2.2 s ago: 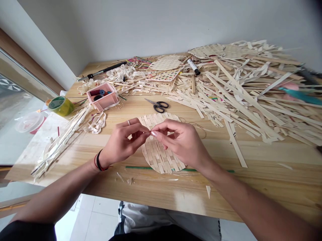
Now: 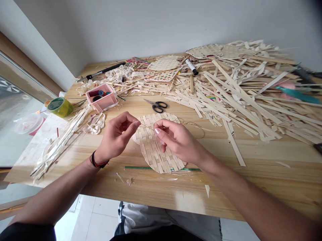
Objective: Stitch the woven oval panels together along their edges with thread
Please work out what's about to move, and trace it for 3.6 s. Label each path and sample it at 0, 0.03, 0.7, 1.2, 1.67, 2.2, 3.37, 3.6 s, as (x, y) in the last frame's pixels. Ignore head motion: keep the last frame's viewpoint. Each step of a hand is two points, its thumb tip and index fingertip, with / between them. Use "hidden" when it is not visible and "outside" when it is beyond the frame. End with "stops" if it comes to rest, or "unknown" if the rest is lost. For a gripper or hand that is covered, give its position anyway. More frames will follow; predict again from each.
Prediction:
sewing needle: (153, 130) (153, 130) (159, 125) (159, 123) (153, 128) (153, 128) (154, 131) (152, 131)
left hand: (144, 123)/(136, 129) (144, 123)/(136, 129) (144, 123)/(137, 130) (146, 127)/(141, 134) (151, 131)/(151, 133) (150, 132)/(149, 136) (152, 136)/(149, 140) (151, 135)/(148, 140)
right hand: (152, 130)/(155, 135) (152, 130)/(155, 135) (156, 124)/(159, 129) (156, 121)/(160, 126) (150, 128)/(153, 131) (150, 127)/(152, 131) (152, 128)/(157, 138) (151, 129)/(154, 137)

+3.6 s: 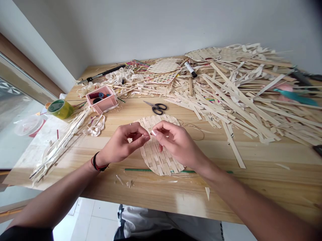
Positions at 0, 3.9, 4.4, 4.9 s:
left hand: (151, 137)/(148, 142) (101, 235)/(96, 227) (107, 234)/(107, 232) (99, 182)/(106, 180)

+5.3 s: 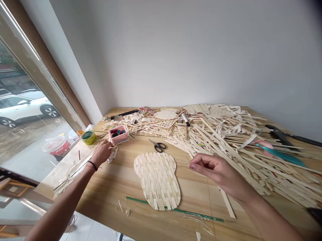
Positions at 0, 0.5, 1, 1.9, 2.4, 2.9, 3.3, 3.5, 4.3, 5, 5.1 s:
large woven bamboo panel: (157, 179) (157, 179) (157, 179) (157, 179) (160, 179) (155, 164) (160, 175) (165, 185) (166, 209) (162, 212) (162, 212)
long white edging strip: (112, 153) (111, 152) (125, 152) (112, 155) (111, 155) (111, 155) (112, 155) (114, 155) (116, 155) stops
sewing needle: (188, 167) (185, 163) (184, 164) (182, 172) (183, 172) (179, 172) hidden hidden hidden hidden hidden
thin brown thread: (209, 197) (208, 202) (208, 204) (203, 204) (204, 207) (201, 207) (201, 206) (201, 206) (200, 219) (198, 222) (198, 222)
left hand: (112, 147)/(113, 147) (105, 143)/(102, 144) (130, 146)/(128, 149) (142, 154)/(140, 156) (143, 152)/(142, 155) (138, 144)/(136, 147) (143, 149)/(142, 150) (147, 154)/(145, 155) (153, 162)/(154, 159) (157, 164)/(158, 170) (157, 165)/(159, 170)
right hand: (187, 164)/(190, 170) (187, 165)/(186, 170) (185, 165)/(184, 168) (179, 170)/(186, 182) (180, 169)/(183, 179) (178, 170)/(181, 177) (180, 168)/(183, 174) (180, 167)/(184, 174) (172, 175)/(179, 185) (169, 181)/(178, 192) (168, 182)/(177, 192)

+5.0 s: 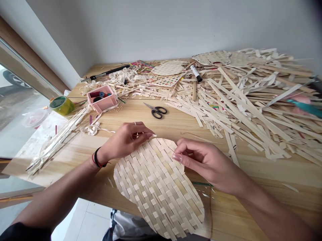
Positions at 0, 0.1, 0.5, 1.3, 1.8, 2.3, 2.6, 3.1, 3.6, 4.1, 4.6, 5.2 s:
sewing needle: hidden hidden hidden hidden hidden (165, 131) (159, 134) hidden hidden hidden hidden hidden
thin brown thread: (211, 204) (211, 204) (210, 206) (211, 208) (211, 207) (209, 197) (209, 196) (211, 199) (211, 201) (212, 204) (212, 202) (211, 196)
left hand: (152, 134)/(154, 140) (153, 135)/(154, 140) (154, 137)/(155, 143) (157, 136)/(145, 149) (157, 141)/(156, 145) (157, 142)/(156, 146) (157, 141)/(158, 145) (158, 142)/(159, 145) (156, 142)/(159, 144) (158, 141)/(156, 141) (157, 142)/(157, 142) (156, 131)/(149, 136)
right hand: (169, 155)/(180, 164) (168, 156)/(178, 165) (168, 157)/(177, 166) (169, 153)/(178, 162) (170, 150)/(176, 159) (163, 131)/(165, 135) (158, 136)/(157, 139) (160, 138)/(158, 143) (160, 136)/(158, 140) (159, 136)/(158, 141) (159, 139)/(160, 146) (161, 135)/(160, 140)

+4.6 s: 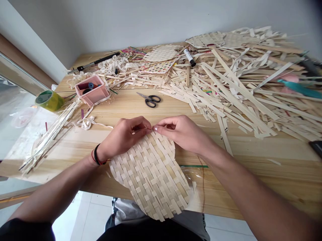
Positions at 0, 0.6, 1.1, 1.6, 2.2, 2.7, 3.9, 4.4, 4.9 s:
large woven bamboo panel: (151, 173) (151, 168) (172, 79) (215, 47) hidden hidden (309, 25) (290, 21) hidden
long white edging strip: (93, 123) (87, 123) (87, 122) (88, 110) (57, 94) (122, 80) (165, 115) (157, 119) (156, 99)
thin brown thread: (203, 181) (203, 175) (202, 166) hidden hidden hidden (251, 157) (242, 183) hidden
left hand: (150, 131)/(150, 131) (148, 120)/(143, 125) (142, 15)/(145, 32) unknown
right hand: (152, 128)/(154, 135) (154, 123)/(153, 129) (218, 8)/(201, 42) unknown

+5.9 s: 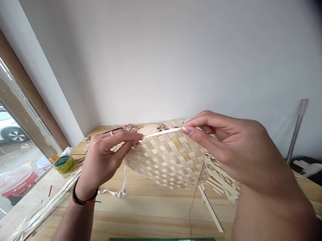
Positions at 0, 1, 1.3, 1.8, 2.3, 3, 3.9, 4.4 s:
large woven bamboo panel: (168, 159) (162, 165) (158, 170) (158, 161) (156, 155) (149, 149) stops
long white edging strip: (125, 174) (123, 184) (123, 197) (124, 197) (120, 197) (117, 197) (120, 193) (121, 195)
sewing needle: hidden hidden hidden hidden (165, 119) (148, 135) (150, 132) (152, 132)
thin brown thread: (194, 197) (196, 182) (191, 199) (186, 203) (175, 206) (168, 206) (176, 204) (176, 205)
left hand: (135, 140)/(143, 140) (139, 135)/(140, 146) (155, 142)/(160, 145) (154, 142)/(156, 148) (144, 134)/(144, 142) (138, 133)/(138, 139) (143, 133)/(146, 138) (146, 136)/(147, 138)
right hand: (181, 126)/(182, 134) (169, 130)/(168, 141) (160, 135)/(160, 144) (157, 135)/(157, 145) (170, 127)/(167, 133) (158, 135)/(154, 141) (158, 134)/(155, 140) (159, 133)/(157, 141)

